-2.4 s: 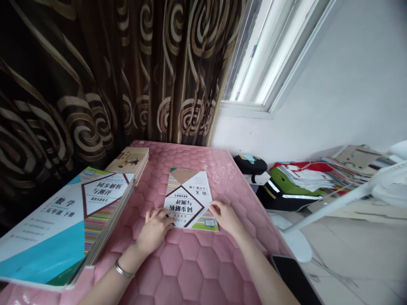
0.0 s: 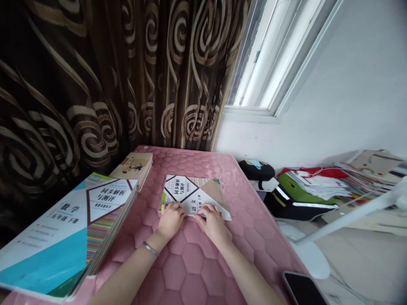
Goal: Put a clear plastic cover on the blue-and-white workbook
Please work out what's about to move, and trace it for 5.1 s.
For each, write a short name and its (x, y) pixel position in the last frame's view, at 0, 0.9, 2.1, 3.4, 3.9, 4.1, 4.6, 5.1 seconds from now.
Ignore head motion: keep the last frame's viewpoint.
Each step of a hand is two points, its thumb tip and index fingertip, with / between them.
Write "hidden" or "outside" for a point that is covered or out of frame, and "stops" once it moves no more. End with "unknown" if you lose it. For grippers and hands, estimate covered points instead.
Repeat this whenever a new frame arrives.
white-and-tan Chinese workbook: (195, 196) (195, 195) (193, 196) (189, 210) (189, 209) (189, 210) (190, 205) (188, 206)
left hand: (184, 214)/(186, 216) (162, 210)/(164, 213) (177, 215)/(187, 213) (181, 219)/(179, 204) (167, 216)/(172, 214) (169, 212)/(173, 210) (170, 209)/(171, 203) (206, 239)/(206, 231)
right hand: (197, 215)/(198, 216) (228, 219)/(226, 220) (204, 186)/(203, 180) (210, 219)/(213, 225) (212, 215)/(211, 219) (212, 213)/(212, 215) (210, 209)/(213, 215) (208, 212)/(214, 220)

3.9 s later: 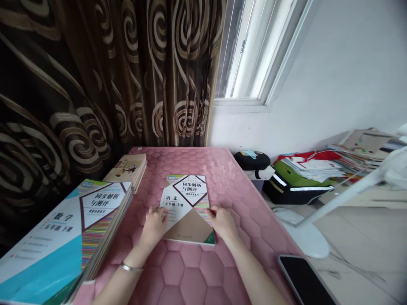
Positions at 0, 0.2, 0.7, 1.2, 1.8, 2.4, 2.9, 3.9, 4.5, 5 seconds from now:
white-and-tan Chinese workbook: (186, 206) (185, 207) (185, 201) (182, 203) (184, 202) (185, 206) (187, 204) (187, 197) (73, 238) (76, 237)
left hand: (164, 215)/(169, 213) (166, 211)/(169, 208) (166, 208)/(167, 202) (202, 233)/(202, 225) (195, 220)/(192, 233) (161, 205)/(161, 199) (171, 201)/(166, 202) (159, 196)/(157, 205) (32, 226)/(40, 233) (46, 237)/(47, 238)
right hand: (208, 209)/(208, 213) (208, 207)/(208, 210) (204, 204)/(208, 210) (203, 206)/(209, 214) (204, 208)/(210, 215) (203, 208)/(201, 212) (209, 202)/(206, 204) (212, 203)/(210, 205) (98, 240)/(101, 248) (93, 242)/(97, 252)

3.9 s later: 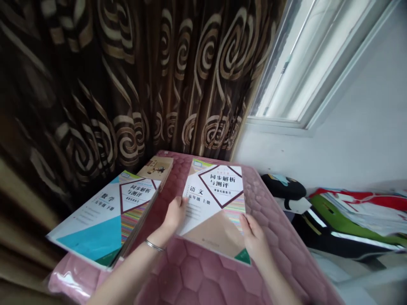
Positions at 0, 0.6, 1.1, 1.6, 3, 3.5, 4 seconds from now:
white-and-tan Chinese workbook: (214, 206) (112, 216) (111, 215) (111, 215) (205, 250) (223, 212) (224, 208)
workbook stack topped by blue-and-white math workbook: (109, 212) hidden hidden hidden hidden (218, 247) (225, 165)
left hand: (187, 197)/(185, 206) (92, 196)/(95, 203) (93, 208)/(93, 210) (100, 203)/(93, 208) unknown
right hand: (240, 217)/(237, 220) (140, 221)/(139, 228) (131, 222)/(131, 232) (134, 219)/(138, 224) (229, 253)/(223, 255) (241, 212)/(235, 214) (240, 226)/(239, 220)

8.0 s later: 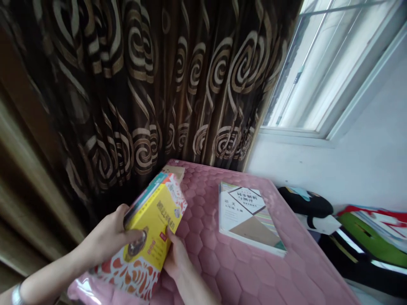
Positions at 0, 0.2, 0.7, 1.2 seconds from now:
book stack topped by yellow book: (146, 233) (179, 235) (223, 240) (231, 245)
left hand: (143, 239)/(138, 216) (155, 279)/(154, 235) (198, 268)/(197, 236) (202, 260)/(198, 230)
right hand: (168, 227)/(158, 227) (192, 243)/(180, 238) (235, 260)/(235, 241) (236, 270)/(232, 248)

